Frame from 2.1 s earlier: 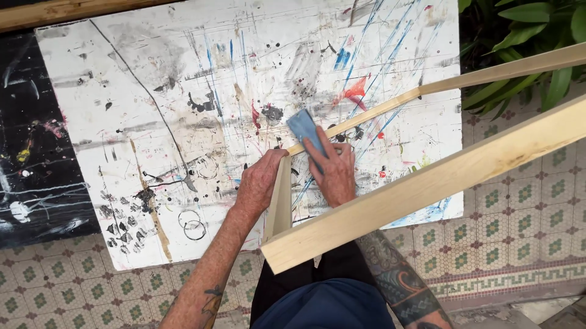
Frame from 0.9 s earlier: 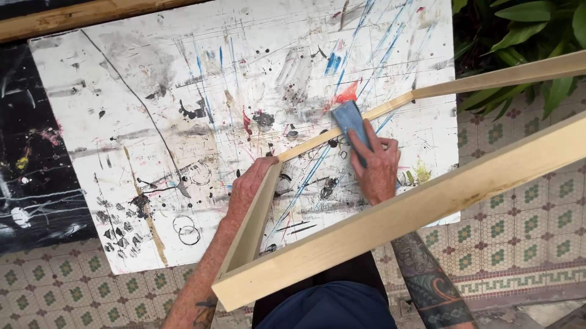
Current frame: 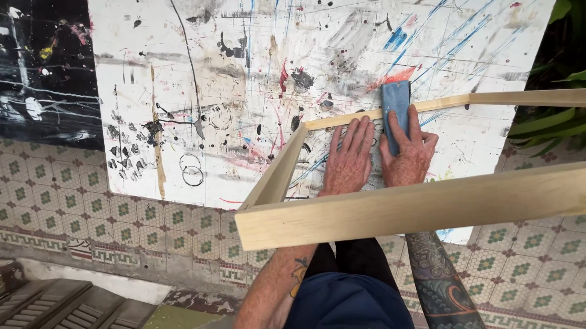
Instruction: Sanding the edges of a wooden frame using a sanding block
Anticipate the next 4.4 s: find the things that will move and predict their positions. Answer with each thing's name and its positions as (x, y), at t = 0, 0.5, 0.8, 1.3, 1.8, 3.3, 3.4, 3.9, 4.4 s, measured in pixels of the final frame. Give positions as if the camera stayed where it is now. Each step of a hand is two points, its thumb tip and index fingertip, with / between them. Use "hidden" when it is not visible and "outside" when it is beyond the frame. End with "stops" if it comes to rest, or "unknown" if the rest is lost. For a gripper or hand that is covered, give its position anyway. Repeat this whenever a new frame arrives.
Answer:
light wooden frame: (371, 115) (373, 115) (374, 114) (385, 110) (400, 106) (387, 116) (387, 116) (406, 109) (388, 113)
blue sanding block: (396, 116) (399, 117) (396, 116) (349, 122) (379, 109) (335, 127) (354, 142) (384, 108) (351, 142)
left hand: (368, 154)/(372, 125) (320, 160)/(297, 148) (309, 133)/(315, 117) (313, 129)/(313, 120) (312, 131)/(313, 122) stops
right hand: (384, 136)/(392, 112) (387, 137)/(394, 115) (385, 138)/(392, 116) (345, 142)/(346, 121) (362, 133)/(365, 111) (337, 144)/(337, 122) (348, 155)/(348, 134) (371, 128)/(376, 107) (351, 153)/(350, 131)

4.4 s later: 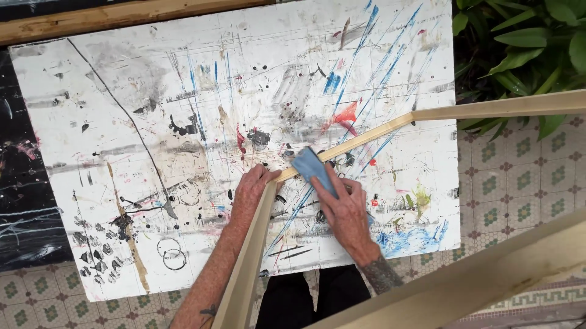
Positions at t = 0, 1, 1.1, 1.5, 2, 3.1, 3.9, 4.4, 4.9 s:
light wooden frame: (348, 145) (352, 144) (335, 155) (348, 145) (352, 144) (360, 143) (348, 148) (361, 143) (351, 146)
blue sanding block: (322, 181) (326, 164) (363, 161) (380, 143) (325, 159) (355, 170) (402, 149) (352, 165) (416, 146)
right hand: (325, 191)/(318, 172) (333, 176)/(327, 157) (353, 175)/(349, 155) (365, 163)/(364, 142) (328, 169)/(321, 150) (349, 173)/(342, 153) (379, 156)/(376, 135) (350, 167)/(343, 149) (396, 154)/(393, 134)

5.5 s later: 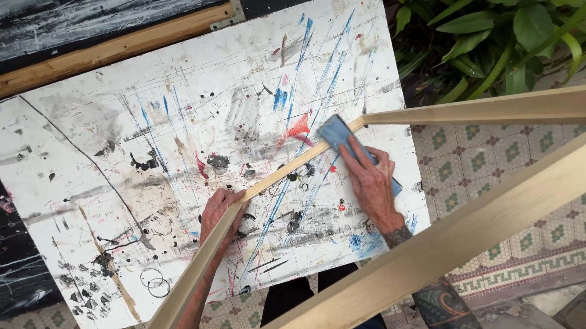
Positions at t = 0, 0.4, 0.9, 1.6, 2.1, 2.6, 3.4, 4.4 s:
blue sanding block: (358, 156) (350, 147) (362, 141) (352, 154) (342, 147) (363, 141) (322, 145) (363, 207)
right hand: (349, 166)/(341, 147) (342, 156)/(336, 137) (349, 153)/(343, 132) (342, 159)/(334, 138) (335, 153)/(329, 134) (347, 151)/(340, 131) (317, 154)/(308, 135) (353, 218)/(346, 200)

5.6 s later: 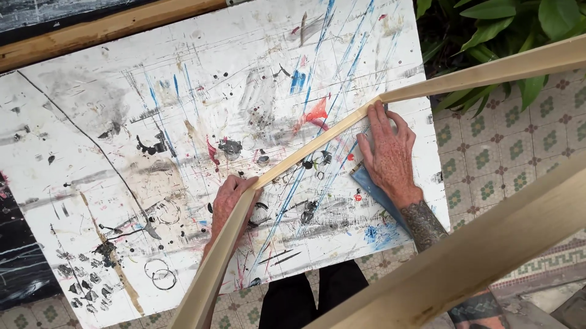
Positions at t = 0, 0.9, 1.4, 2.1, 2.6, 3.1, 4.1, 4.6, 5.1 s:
blue sanding block: (386, 198) (386, 198) (383, 198) (376, 122) (383, 114) (382, 120) (375, 109) (366, 120) (326, 129)
left hand: (258, 189)/(257, 179) (256, 188)/(255, 178) (257, 190)/(254, 180) (254, 193)/(248, 187) (248, 186)/(239, 178) stops
right hand: (360, 135)/(369, 109) (271, 212)/(267, 180) (365, 193)/(386, 158) (371, 142)/(364, 123) (376, 137)/(367, 117) (372, 140)/(362, 123) (372, 133)/(362, 115) (364, 144)/(356, 128) (332, 152)/(326, 135)

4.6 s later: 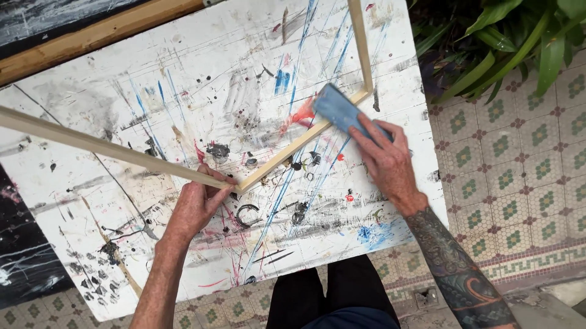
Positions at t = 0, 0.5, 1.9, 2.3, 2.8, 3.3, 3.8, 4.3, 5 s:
light wooden frame: (302, 142) (296, 143) (296, 142) (289, 142) (292, 145) (288, 144) (293, 144) (291, 145) (183, 205)
blue sanding block: (354, 120) (310, 132) (257, 179) (258, 190) (241, 191) (241, 195) (253, 195) (251, 190) (370, 219)
left hand: (233, 187)/(224, 179) (232, 187)/(223, 178) (236, 180)/(227, 168) (234, 181)/(222, 166) (237, 178)/(226, 166) (236, 179)/(224, 163) (238, 178)/(227, 161) (232, 185)/(226, 175) (120, 264)/(108, 184)
right hand: (354, 143)/(344, 127) (321, 152)/(313, 136) (278, 189)/(268, 176) (270, 201)/(261, 188) (255, 204)/(249, 189) (254, 210)/(248, 196) (262, 207)/(256, 193) (269, 203)/(261, 190) (370, 228)/(387, 197)

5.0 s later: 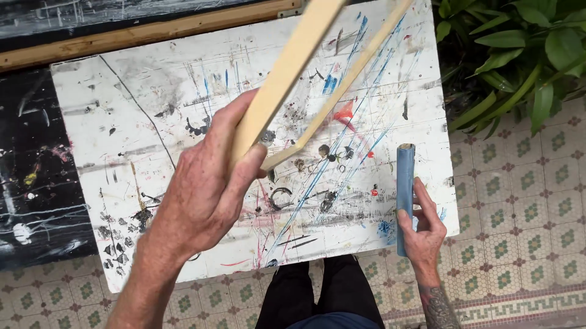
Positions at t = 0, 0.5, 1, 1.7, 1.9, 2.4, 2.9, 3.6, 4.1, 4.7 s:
light wooden frame: (316, 123) (342, 175) (354, 148) (346, 152) (343, 153) (345, 154) (344, 154) (346, 154) (346, 151) (347, 149)
blue sanding block: (406, 198) (309, 163) (306, 184) (296, 182) (310, 181) (291, 191) (293, 179) (290, 192) (298, 175) (316, 166)
left hand: (265, 159)/(261, 105) (315, 225)/(331, 176) (275, 246)/(255, 192) (272, 201)/(272, 187) stops
right hand: (401, 211)/(417, 187) (328, 213)/(332, 220) (307, 203)/(304, 187) (296, 206)/(292, 186) (305, 204)/(300, 186) (295, 210)/(290, 189) (297, 200)/(292, 181) (297, 211)/(290, 190) (300, 199)/(296, 180) (314, 192)/(312, 173)

